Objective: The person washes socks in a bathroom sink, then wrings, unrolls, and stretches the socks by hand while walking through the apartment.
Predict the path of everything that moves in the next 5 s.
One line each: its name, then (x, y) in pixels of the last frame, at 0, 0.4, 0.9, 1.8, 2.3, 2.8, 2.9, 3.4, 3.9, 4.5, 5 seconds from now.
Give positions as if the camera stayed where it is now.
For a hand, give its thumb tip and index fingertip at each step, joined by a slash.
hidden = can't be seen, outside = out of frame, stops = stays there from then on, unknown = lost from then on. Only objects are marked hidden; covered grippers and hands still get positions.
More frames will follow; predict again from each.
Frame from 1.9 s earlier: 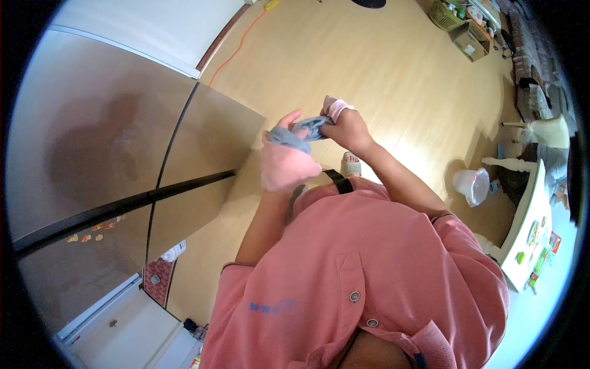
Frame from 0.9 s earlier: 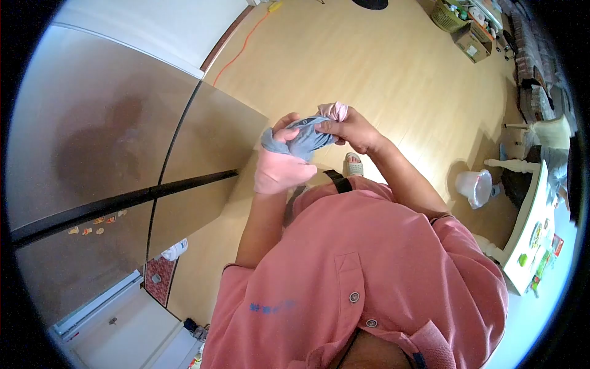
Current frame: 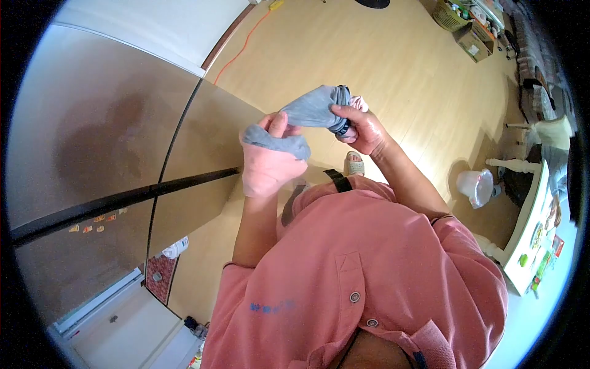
gray sock with dark cuff: (315, 107) (301, 109) (302, 106) (252, 141) (286, 166) (285, 179) (283, 179) (280, 179) (278, 176) (282, 178) (285, 176)
gray sock with dark cuff: (273, 142) (250, 143) (229, 144) (279, 134) (302, 130) (297, 136) (293, 136) (290, 135) (296, 134) (300, 135) (302, 133)
pink sock with green logo: (271, 169) (248, 167) (239, 169) (281, 154) (300, 147) (299, 158) (297, 158) (293, 158) (294, 155) (298, 156) (299, 154)
pink sock with green logo: (358, 105) (380, 99) (400, 91) (284, 104) (363, 112) (338, 114) (331, 120) (321, 127) (323, 120) (323, 118) (329, 116)
left hand: (296, 127)/(292, 119) (267, 127)/(254, 119) (260, 135)/(246, 123) (330, 146)/(329, 130) (308, 110)/(320, 108) (320, 119)/(324, 120) (312, 118)/(318, 119) (309, 115)/(313, 115) (322, 129)/(319, 116) (320, 128)/(314, 118) (327, 149)/(324, 116)
right hand: (333, 107)/(334, 110) (364, 90)/(366, 94) (384, 75)/(382, 80) (258, 144)/(255, 131) (352, 104)/(336, 105) (352, 92)/(327, 98) (348, 96)/(327, 104) (339, 125)/(343, 130) (335, 111)/(333, 113) (333, 115)/(335, 99) (335, 119)/(337, 100)

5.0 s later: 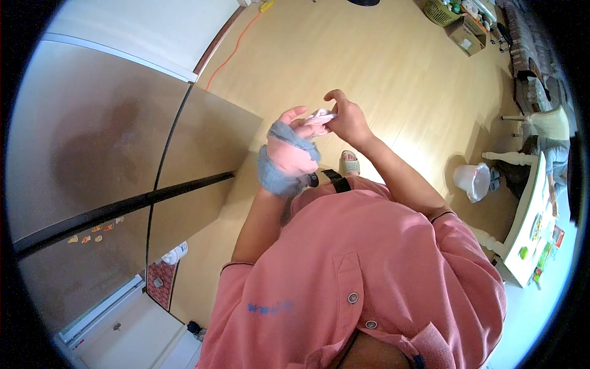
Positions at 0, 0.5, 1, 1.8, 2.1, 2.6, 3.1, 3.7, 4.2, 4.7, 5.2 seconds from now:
gray sock with dark cuff: (277, 180) (278, 172) (275, 167) (275, 165) (275, 177) (270, 185) (271, 181) (278, 185) (258, 186) stops
gray sock with dark cuff: (292, 137) (295, 129) (293, 127) (287, 130) (293, 137) (284, 150) (281, 141) (295, 149) (276, 148) (269, 150) (269, 147)
pink sock with green logo: (290, 158) (294, 151) (293, 150) (288, 147) (287, 155) (281, 167) (280, 158) (290, 165) (266, 164) stops
pink sock with green logo: (319, 118) (315, 119) (315, 114) (308, 120) (315, 123) (302, 119) (297, 117) (309, 124) (314, 100) (303, 113) (313, 122)
left hand: (318, 152)/(314, 118) (314, 156)/(314, 121) (312, 155)/(311, 125) (306, 147)/(297, 124) (315, 157)/(316, 135) (311, 131)/(307, 124) (287, 110)/(301, 110) (294, 113)/(310, 118) (272, 122)/(279, 120) (273, 120)/(283, 113) (288, 127)/(287, 129)
right hand: (326, 120)/(327, 102) (314, 130)/(317, 112) (317, 124)/(314, 108) (310, 122)/(307, 107) (317, 104)/(313, 93) (311, 94)/(306, 99) (321, 107)/(318, 110) (319, 103)/(315, 107) (374, 75)/(367, 76) (356, 93)/(355, 81) (333, 101)/(331, 102)

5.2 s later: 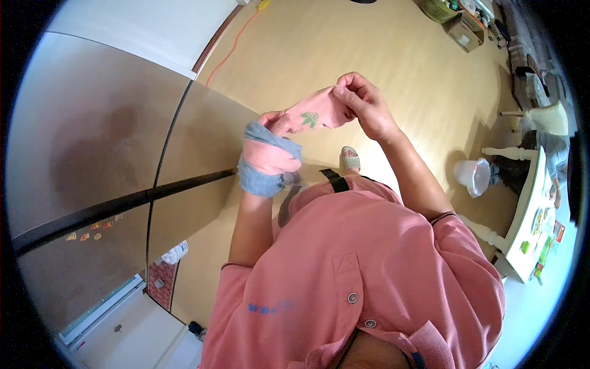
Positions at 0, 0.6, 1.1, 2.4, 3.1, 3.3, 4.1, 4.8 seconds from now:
gray sock with dark cuff: (260, 182) (258, 181) (259, 179) (258, 182) (260, 183) (262, 186) (254, 187) (248, 183)
gray sock with dark cuff: (271, 137) (268, 136) (277, 139) (262, 138) (263, 138) (274, 141) (262, 145) (255, 139)
pink sock with green logo: (269, 158) (268, 157) (273, 160) (266, 159) (267, 159) (274, 164) (263, 165) (254, 160)
pink sock with green logo: (315, 112) (310, 109) (316, 111) (294, 118) (311, 128) (315, 131) (292, 122) (308, 108)
left hand: (290, 117)/(289, 120) (288, 112)/(277, 101) (305, 121)/(297, 110) (276, 106)/(278, 110) (289, 139)/(273, 110) (306, 141)/(293, 106) (293, 143)/(287, 115) (281, 132)/(258, 108)
right hand: (336, 90)/(334, 92) (336, 89)/(332, 80) (314, 96)/(312, 97) (320, 99)/(315, 99) (311, 109)/(309, 110) (307, 118)/(302, 119) (314, 117)/(310, 114) (324, 77)/(318, 81)

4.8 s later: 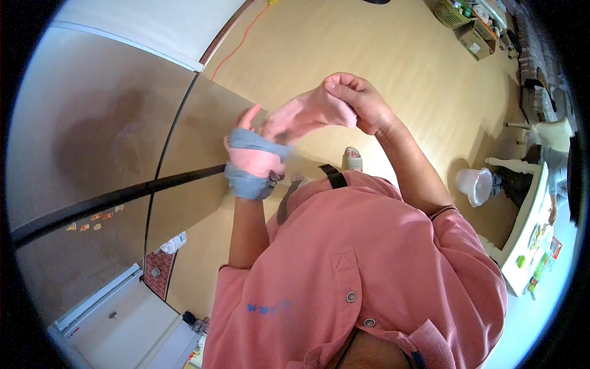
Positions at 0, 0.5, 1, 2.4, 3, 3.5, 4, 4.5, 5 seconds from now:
gray sock with dark cuff: (247, 184) (263, 186) (261, 186) (246, 183) (259, 177) (286, 168) (291, 160) (315, 132) (325, 109)
gray sock with dark cuff: (256, 141) (282, 145) (276, 145) (237, 137) (257, 130) (285, 123) (313, 117) (338, 83) (355, 90)
pink sock with green logo: (254, 161) (275, 165) (274, 165) (249, 159) (263, 151) (282, 148) (300, 145) (322, 94) (356, 105)
pink sock with green logo: (312, 113) (326, 135) (308, 123) (279, 123) (370, 130) (292, 139) (302, 133) (326, 70) (323, 81)
left hand: (283, 135)/(261, 109) (313, 139)/(303, 119) (308, 155)/(301, 125) (266, 118)/(249, 107) (271, 108)/(270, 98) (327, 150)/(325, 128) (339, 133)/(326, 102) (291, 82)/(304, 68) (308, 99)/(302, 95)
right hand: (330, 83)/(323, 85) (324, 100)/(311, 97) (326, 115)/(310, 113) (323, 131)/(321, 131) (347, 103)/(352, 109) (292, 110)/(280, 99) (331, 99)/(333, 70) (313, 114)/(314, 92) (328, 120)/(316, 108)

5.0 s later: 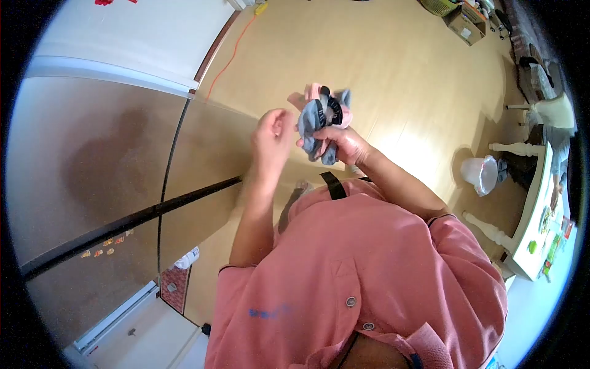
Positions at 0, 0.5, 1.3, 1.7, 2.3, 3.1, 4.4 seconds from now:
gray sock with dark cuff: (312, 125) (296, 132) (278, 142) (281, 120) (281, 154) (278, 144) (282, 179)
gray sock with dark cuff: (340, 101) (326, 151) (319, 132) (316, 125) (345, 118) (337, 138) (317, 117)
pink sock with green logo: (342, 116) (337, 115) (334, 121) (302, 127) (290, 137) (313, 138) (320, 184)
pink sock with green logo: (307, 96) (317, 92) (325, 98) (347, 121) (326, 110) (307, 112) (276, 120)
left hand: (294, 117)/(289, 113) (276, 116)/(278, 111) (268, 122)/(260, 114) (298, 116)/(283, 102) (266, 120)/(266, 114) (261, 127)/(254, 116) (309, 146)/(309, 134)
right hand: (316, 135)/(304, 124) (312, 127)/(304, 106) (315, 135)/(310, 124) (318, 147)/(314, 139) (329, 112)/(321, 100) (326, 121)/(315, 114) (290, 145)/(280, 119)

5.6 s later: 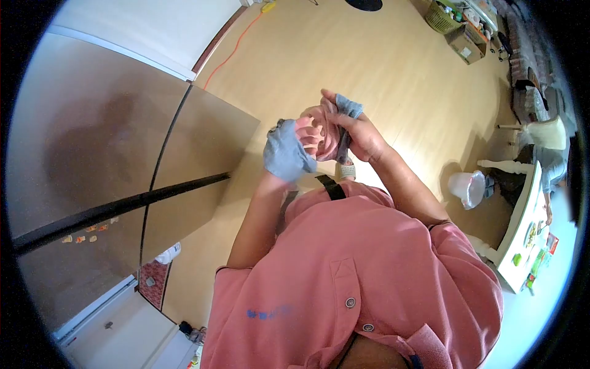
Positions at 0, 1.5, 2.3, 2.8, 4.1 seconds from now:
gray sock with dark cuff: (288, 153) (390, 151) (408, 155) (399, 162) (402, 163)
gray sock with dark cuff: (347, 115) (336, 102) (351, 118) (335, 105) (335, 147)
pink sock with green logo: (327, 140) (320, 106) (282, 133) (331, 150) hidden
pink sock with green logo: (314, 120) (310, 97) (303, 124) (338, 146) hidden
left hand: (292, 122)/(305, 120) (347, 133)/(339, 127) (285, 145)/(281, 141) (325, 140)/(320, 129) (317, 140)/(313, 127)
right hand: (329, 113)/(325, 95) (335, 78)/(310, 83) (357, 87)/(332, 90) (344, 104)/(331, 87) (325, 120)/(318, 135)

